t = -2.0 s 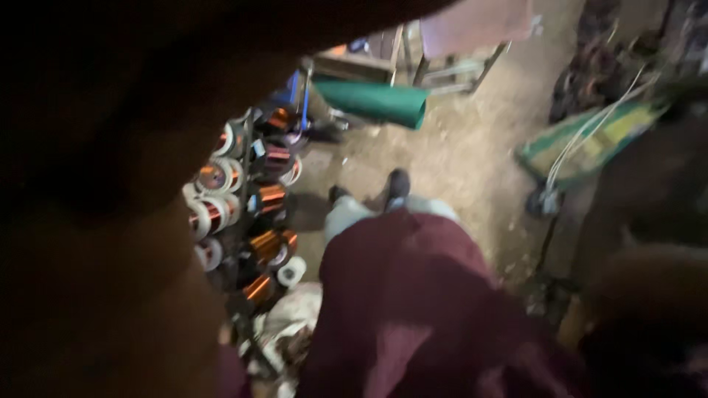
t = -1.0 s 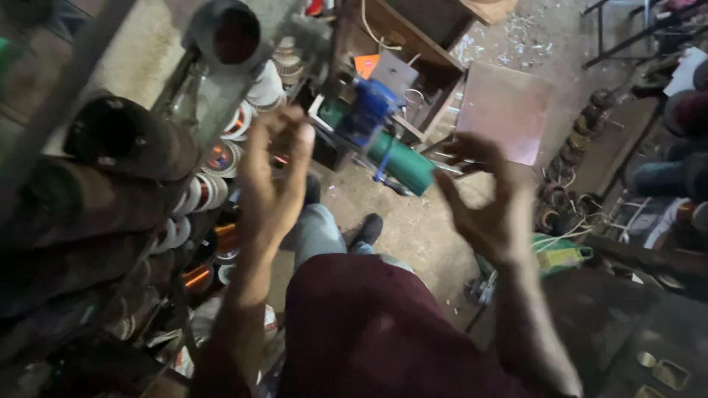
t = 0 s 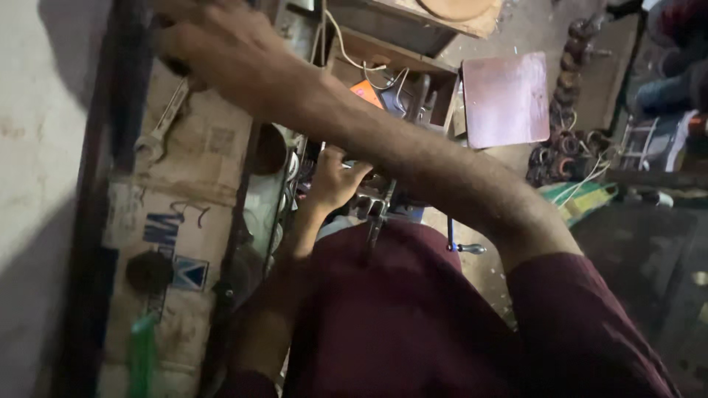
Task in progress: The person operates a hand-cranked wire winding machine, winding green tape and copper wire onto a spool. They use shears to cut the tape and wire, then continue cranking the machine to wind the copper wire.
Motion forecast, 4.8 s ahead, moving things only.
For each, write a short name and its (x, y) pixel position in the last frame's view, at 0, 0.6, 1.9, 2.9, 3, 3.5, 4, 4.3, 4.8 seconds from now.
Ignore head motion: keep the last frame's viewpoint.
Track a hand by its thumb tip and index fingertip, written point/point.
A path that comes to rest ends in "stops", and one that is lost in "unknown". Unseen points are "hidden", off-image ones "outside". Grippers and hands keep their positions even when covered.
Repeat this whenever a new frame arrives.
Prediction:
steel open-ended wrench: (168, 113) (461, 132) (427, 160) (405, 129) (428, 110) (398, 254) (450, 136) (411, 120) (423, 111)
stepped metal coil former on winder arm: (363, 166) (374, 155) (374, 158) (369, 156) (368, 156) (359, 182) (376, 138) stops
left hand: (373, 162)/(370, 143) (374, 156)/(371, 138) (373, 160)/(363, 144) (365, 160)/(359, 142) (353, 153)/(356, 141) (337, 135)/(349, 135) (373, 139)/(367, 124) (376, 147)/(368, 130) (376, 149)/(366, 133)
right hand: (185, 70)/(169, 48) (495, 99)/(491, 91) (426, 152)/(436, 143) (415, 99)/(407, 104) (435, 93)/(421, 100) (408, 254)/(395, 236) (472, 108)/(464, 101) (429, 96)/(417, 97) (432, 93)/(428, 101)

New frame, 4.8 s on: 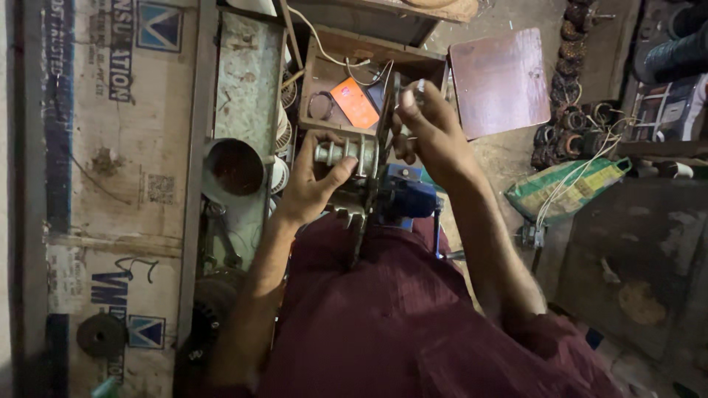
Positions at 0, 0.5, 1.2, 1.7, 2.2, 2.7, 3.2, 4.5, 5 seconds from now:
steel open-ended wrench: (396, 119) (393, 204) (471, 198) (464, 221) (507, 218) (448, 41) hidden outside (524, 79)
stepped metal coil former on winder arm: (350, 155) (355, 164) (352, 156) (350, 177) (351, 191) (352, 198) (364, 208) (353, 215) (351, 189)
left hand: (351, 163)/(340, 146) (351, 173)/(340, 152) (359, 163)/(347, 143) (329, 161)/(336, 153) (326, 190)/(331, 169) (326, 187)/(332, 181) (333, 199)/(331, 193) (317, 192)/(317, 197) (322, 153)/(323, 163)
right hand: (403, 99)/(401, 106) (382, 213)/(388, 205) (495, 191)/(462, 180) (464, 199)/(460, 203) (497, 200)/(490, 200) (424, 41)/(422, 37) outside outside (509, 48)/(496, 59)

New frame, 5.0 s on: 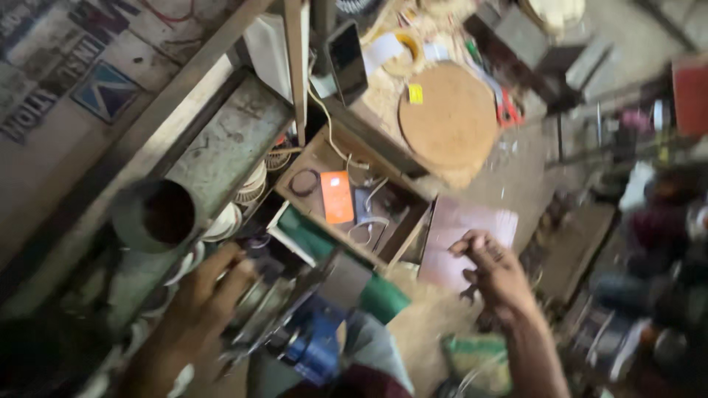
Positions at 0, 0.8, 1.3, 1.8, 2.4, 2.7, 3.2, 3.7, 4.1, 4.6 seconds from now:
steel open-ended wrench: (481, 271) outside outside outside (377, 379) (371, 352) hidden hidden hidden (350, 302)
stepped metal coil former on winder arm: (261, 304) (262, 292) (258, 291) (258, 291) (258, 291) (258, 291) (260, 291) (275, 272) (267, 274) (270, 277)
thin copper wire loop: hidden outside (257, 391) outside (230, 306) (236, 306) (230, 296) (242, 286) hidden hidden
left hand: (248, 256)/(248, 263) (267, 259)/(256, 250) (224, 375)/(235, 397) outside (192, 296)/(197, 287) (202, 299)/(205, 288) (206, 317)/(172, 302) (199, 314)/(187, 290) (279, 275)/(286, 250) (272, 286)/(283, 252)
right hand: (478, 237)/(465, 238) outside outside outside (373, 345)/(350, 323) (354, 328)/(348, 312) (272, 325)/(307, 266) (300, 291)/(325, 255) (355, 294)/(355, 279) (382, 290)/(379, 287)

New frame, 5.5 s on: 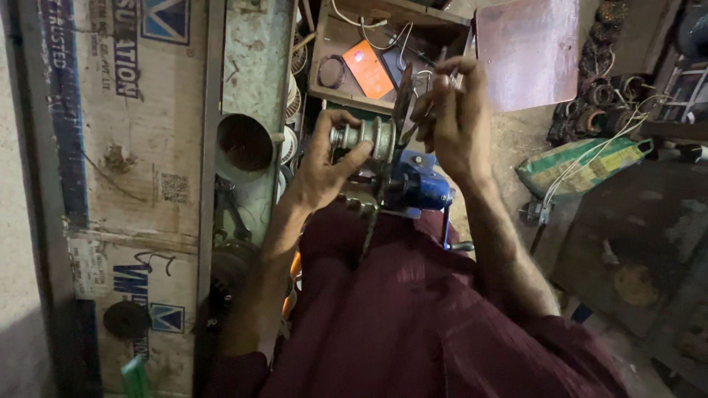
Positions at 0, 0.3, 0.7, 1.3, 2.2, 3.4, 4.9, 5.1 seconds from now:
steel open-ended wrench: (426, 113) (415, 131) (418, 124) (415, 163) (407, 108) (457, 142) (162, 160) (162, 160)
left hand: (365, 149)/(356, 125) (365, 148)/(355, 124) (365, 149)/(356, 127) (368, 150)/(356, 129) (366, 147)/(356, 126) (339, 166)/(336, 164) (337, 173)/(328, 177) (336, 181)/(329, 185)
right hand: (444, 80)/(438, 72) (442, 94)/(437, 82) (436, 108)/(433, 99) (423, 152)/(433, 132) (419, 73)/(408, 77) (480, 128)/(485, 115) (497, 89)/(503, 63) (497, 85)/(501, 67)

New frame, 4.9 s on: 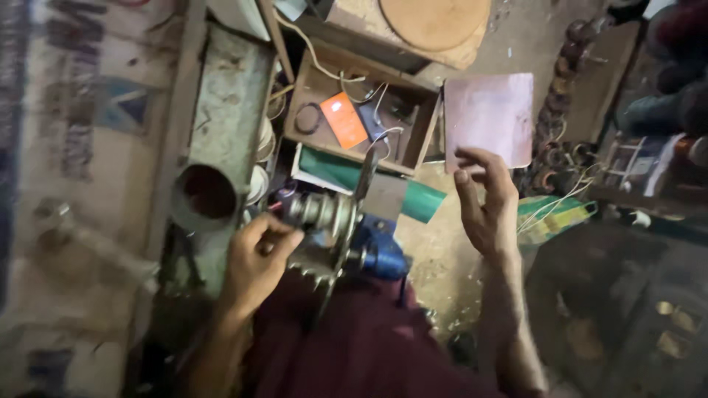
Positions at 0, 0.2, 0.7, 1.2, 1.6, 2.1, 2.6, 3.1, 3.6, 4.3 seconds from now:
steel open-ended wrench: (102, 241) (102, 241) (102, 241) (102, 241) (102, 241) (102, 241) (224, 290) (383, 183) (366, 174) (377, 178)
left hand: (299, 234)/(290, 237) (298, 241)/(290, 244) (300, 248)/(289, 248) (308, 229)/(302, 231) (307, 247)/(291, 251) (320, 225)/(313, 217) (300, 235)/(291, 215) (323, 209)/(320, 188) (328, 211)/(319, 191) (329, 216)/(320, 190)
right hand: (454, 173)/(460, 149) (456, 163)/(460, 147) (423, 128)/(422, 115) (403, 136)/(401, 125) (420, 115)/(418, 106) (235, 266)/(185, 241) (311, 303)/(277, 251) (409, 155)/(395, 158) (375, 155)/(365, 159) (364, 156)/(388, 155)

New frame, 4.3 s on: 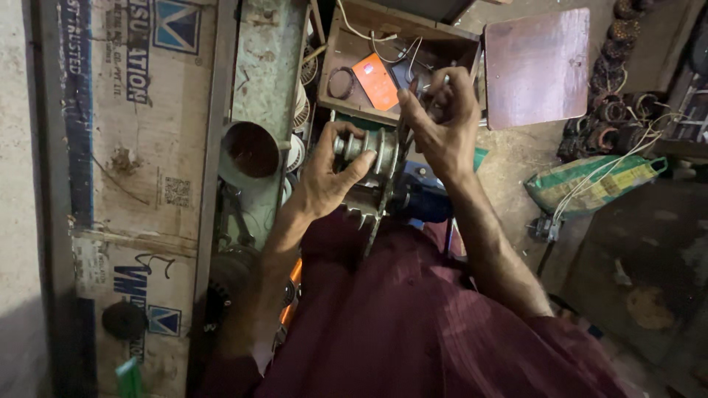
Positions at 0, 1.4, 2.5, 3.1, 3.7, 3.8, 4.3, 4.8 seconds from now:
steel open-ended wrench: (418, 116) (396, 186) (420, 150) (437, 136) (438, 120) (439, 116) (441, 122) (343, 118)
stepped metal coil former on winder arm: (370, 150) (366, 157) (374, 155) (377, 150) (377, 149) (378, 148) (377, 148) (384, 150)
left hand: (369, 159)/(359, 136) (362, 166)/(354, 143) (373, 165)/(364, 141) (376, 165)/(365, 140) (376, 163)/(366, 135) (377, 163)/(366, 135) (377, 164)/(367, 137) (332, 185)/(316, 169)
right hand: (404, 92)/(430, 91) (393, 223)/(392, 204) (422, 113)/(415, 124) (452, 114)/(443, 103) (451, 78)/(435, 90) (455, 77)/(437, 92) (472, 69)/(451, 81) (242, 178)/(194, 107)

